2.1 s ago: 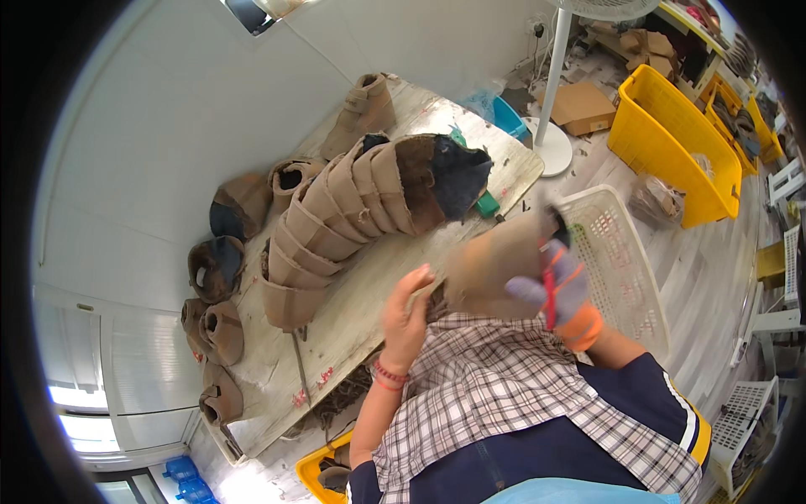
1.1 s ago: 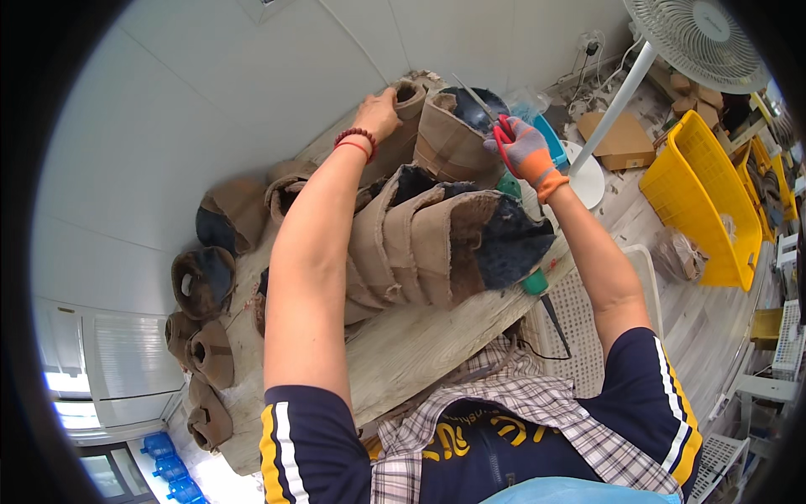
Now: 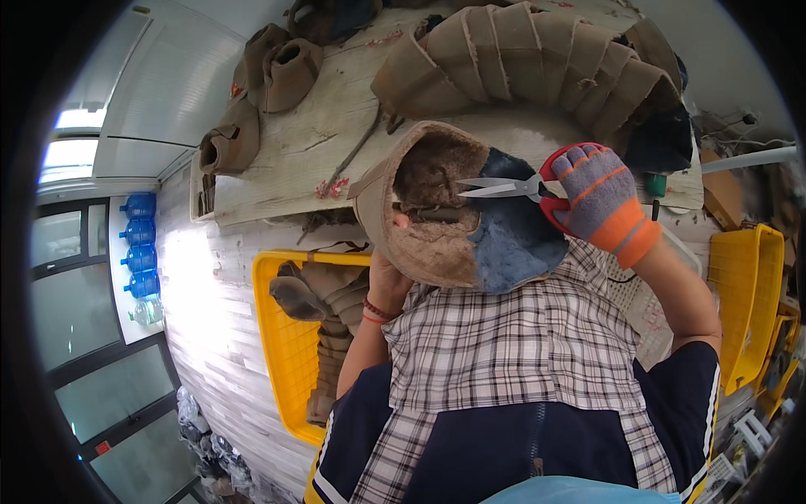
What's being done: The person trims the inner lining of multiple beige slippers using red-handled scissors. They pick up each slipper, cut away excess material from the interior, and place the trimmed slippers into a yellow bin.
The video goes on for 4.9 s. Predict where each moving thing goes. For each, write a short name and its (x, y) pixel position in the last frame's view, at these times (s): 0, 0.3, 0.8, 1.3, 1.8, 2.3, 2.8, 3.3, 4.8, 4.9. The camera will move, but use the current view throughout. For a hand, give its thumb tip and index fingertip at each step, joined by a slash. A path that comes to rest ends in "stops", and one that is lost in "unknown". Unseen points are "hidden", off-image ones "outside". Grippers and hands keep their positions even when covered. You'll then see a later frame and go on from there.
red-handled scissors: (535, 189) (519, 189) (522, 187) (475, 225) (467, 225) (458, 226) (511, 218) (600, 190) (681, 200) (675, 218)
beige fur-lined slipper: (453, 208) (452, 214) (451, 217) (439, 224) (433, 231) (428, 232) (437, 236) (537, 179) (660, 147) (660, 147)
beige fur-lined slipper: outside outside outside outside outside outside outside outside outside (357, 10)
left hand: (395, 229)/(403, 227) (400, 231)/(409, 224) (391, 229)/(402, 233) (392, 236)/(407, 218) (385, 237)/(398, 216) (388, 238)/(399, 219) (385, 240)/(397, 219) (489, 209)/(494, 168) outside (231, 92)/(242, 69)
right hand: (554, 202)/(558, 173) (542, 202)/(543, 172) (534, 209)/(542, 173) (493, 248)/(513, 226) (483, 248)/(508, 232) (492, 241)/(506, 232) (523, 256)/(545, 213) (549, 219)/(566, 170) (661, 213)/(662, 181) (641, 226)/(659, 184)

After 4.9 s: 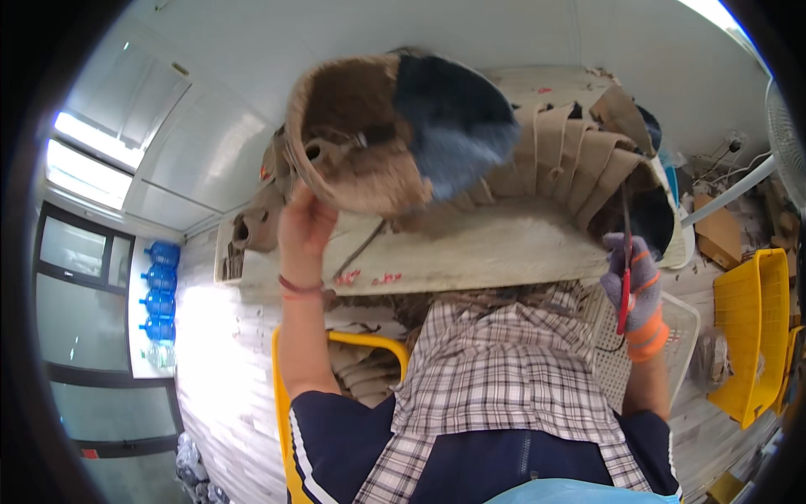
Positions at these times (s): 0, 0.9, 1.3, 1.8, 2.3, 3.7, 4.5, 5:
red-handled scissors: (626, 265) (505, 303) (501, 302) (552, 285) (659, 280) (646, 243) (492, 301) (489, 304)
beige fur-lined slipper: (397, 132) (475, 300) (474, 299) (484, 297) (628, 250) (653, 208) stops
beige fur-lined slipper: (327, 169) (327, 169) (327, 169) (327, 169) (327, 169) (284, 201) (458, 303) (463, 306)
left hand: (305, 183)/(313, 165) (419, 325)/(425, 311) (420, 325)/(425, 310) (425, 325)/(432, 307) (513, 192)/(519, 177) (225, 251)/(232, 230) (383, 317)/(404, 301) (390, 317)/(408, 302)
right hand: (600, 276)/(611, 242) (516, 316)/(523, 297) (514, 316)/(521, 298) (538, 321)/(558, 290) (616, 262)/(638, 246) (638, 256)/(627, 222) (510, 316)/(517, 293) (515, 319)/(516, 296)

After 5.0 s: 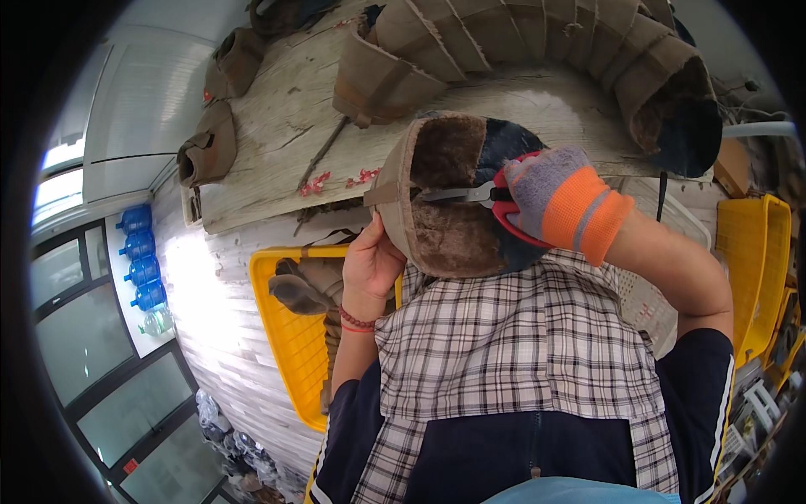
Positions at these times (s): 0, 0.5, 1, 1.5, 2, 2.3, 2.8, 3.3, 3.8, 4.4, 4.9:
red-handled scissors: (489, 194) (583, 182) (725, 215) (684, 105) (714, 180) (691, 172) (511, 193) (493, 205) (505, 202) (613, 190) (735, 148)
beige fur-lined slipper: (456, 195) (481, 192) (713, 198) (697, 127) (704, 129) (704, 129) (704, 129) (704, 129) (704, 129) (704, 129) hidden
beige fur-lined slipper: (208, 147) (208, 147) (208, 147) (208, 147) (211, 142) (227, 142) (429, 167) (443, 186) (441, 191) (552, 184) (711, 166)
nested stack of beige slippers: (526, 34) (526, 34) (526, 34) (551, 10) (542, 14) stops
left hand: (371, 217)/(390, 196) (399, 210)/(420, 189) outside outside (184, 182)/(169, 183) (140, 227)/(146, 210) (304, 221)/(336, 196) (333, 220)/(363, 199) (332, 221)/(364, 202) (500, 155)/(519, 157) outside
right hand: (521, 212)/(520, 184) (548, 225)/(559, 192) (685, 180)/(709, 179) (685, 89)/(671, 71) (724, 164)/(702, 141) (695, 173)/(665, 135) (538, 215)/(545, 172) (517, 225)/(521, 192) (525, 226)/(536, 187) (561, 228)/(585, 170) (711, 121)/(731, 129)

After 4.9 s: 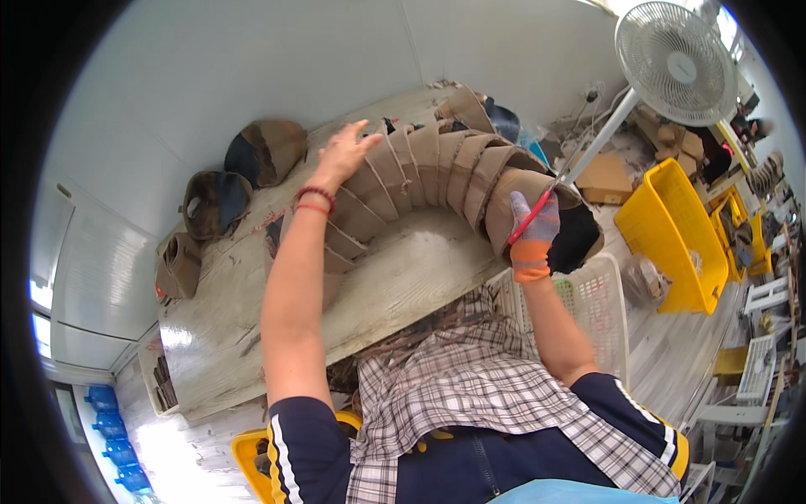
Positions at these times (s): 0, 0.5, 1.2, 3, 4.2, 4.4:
red-handled scissors: (544, 198) (530, 179) (497, 191) (448, 361) (423, 374) (449, 368)
beige fur-lined slipper: (542, 220) (553, 205) (523, 203) (525, 210) stops
beige fur-lined slipper: (266, 152) (266, 152) (266, 152) (408, 390) stops
nested stack of beige slippers: (409, 170) (395, 192) (369, 205) (309, 284) stops
left hand: (379, 138)/(363, 125) (347, 170)/(344, 156) (324, 197)/(319, 170) (362, 431)/(361, 404) (366, 432)/(370, 407) (366, 433)/(368, 408)
right hand: (517, 197)/(535, 187) (495, 190)/(497, 168) (486, 194)/(474, 188) (466, 362)/(462, 343) (448, 380)/(451, 355) (472, 394)/(473, 346)

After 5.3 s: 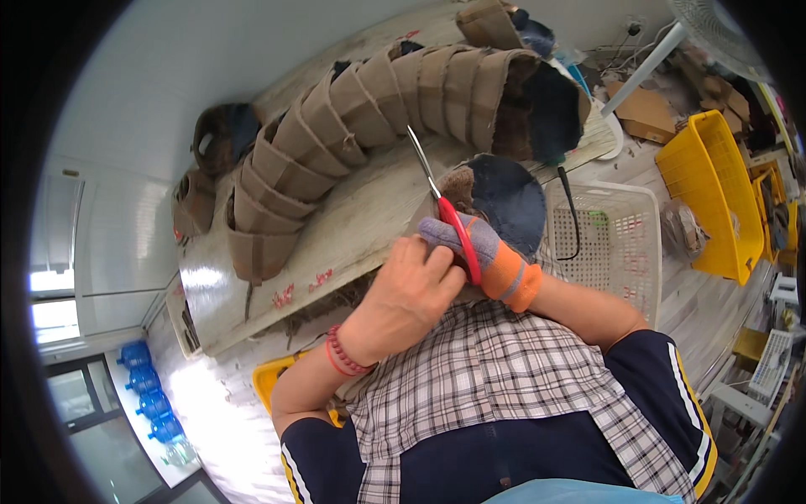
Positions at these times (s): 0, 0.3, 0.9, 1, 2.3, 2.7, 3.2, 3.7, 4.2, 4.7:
red-handled scissors: (441, 202) (620, 188) (564, 70) (563, 71) (606, 167) (490, 264) (473, 275) (474, 279) (482, 278) (457, 277)
beige fur-lined slipper: (485, 214) (549, 214) (574, 92) (571, 86) (600, 113) stops
beige fur-lined slipper: (225, 136) (225, 136) (225, 136) (225, 136) (160, 110) (419, 271) (430, 281) (430, 283) (432, 279) (399, 297)
nested stack of beige slippers: (371, 103) (371, 103) (380, 109) (378, 108) (361, 125) stops
left hand: (446, 298)/(450, 280) (503, 270)/(527, 247) (406, 70)/(391, 60) (407, 67)/(395, 57) (145, 176)/(145, 164) (391, 323)/(391, 295) (409, 333)/(421, 316) (422, 350)/(450, 343) (343, 282)/(378, 274) (339, 348)/(348, 334)
right hand: (428, 242)/(433, 236) (575, 203)/(572, 185) (529, 73)/(534, 58) (535, 73)/(538, 59) (622, 183)/(582, 144) (505, 285)/(510, 250) (487, 291)/(506, 276) (498, 286)/(510, 276) (507, 290)/(511, 272) (484, 297)/(485, 270)

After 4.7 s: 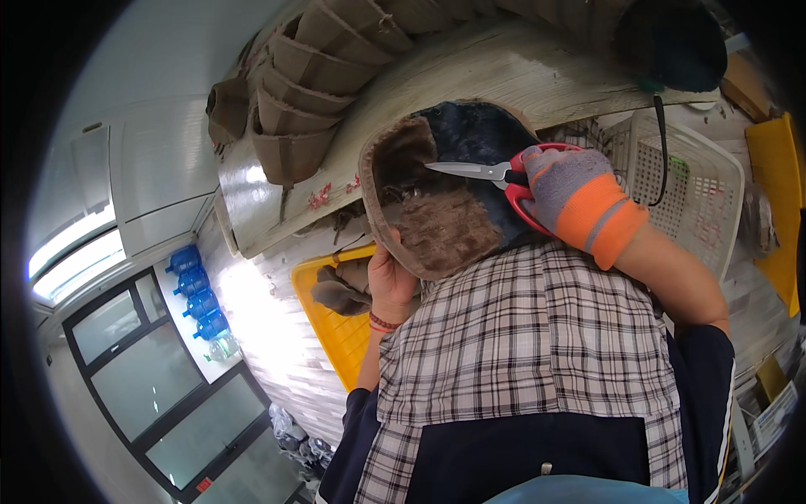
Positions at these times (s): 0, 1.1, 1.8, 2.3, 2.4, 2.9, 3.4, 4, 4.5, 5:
red-handled scissors: (504, 174) (473, 193) (543, 130) (722, 82) (713, 30) (722, 100) (774, 157) (493, 127) (452, 162) (449, 167)
beige fur-lined slipper: (447, 189) (446, 196) (480, 171) (723, 74) (698, 31) (694, 49) (685, 45) stops
beige fur-lined slipper: (228, 111) (228, 111) (228, 111) (228, 111) (228, 111) (228, 111) (215, 113) (386, 140) (412, 150) (436, 161)
nested stack of beige slippers: (384, 23) (384, 23) (384, 23) outside outside outside stops
left hand: (380, 235)/(391, 222) (382, 242)/(395, 222) (425, 223)/(437, 189) outside outside outside (201, 126)/(193, 134) (287, 211)/(298, 184) unknown
right hand: (529, 198)/(535, 171) (487, 226)/(509, 184) (510, 196)/(521, 143) (687, 46)/(702, 47) (665, 17)/(675, 11) (733, 79)/(704, 55) (775, 147)/(749, 121) (517, 170)/(524, 107) (490, 178)/(490, 138) (485, 186)/(482, 145)

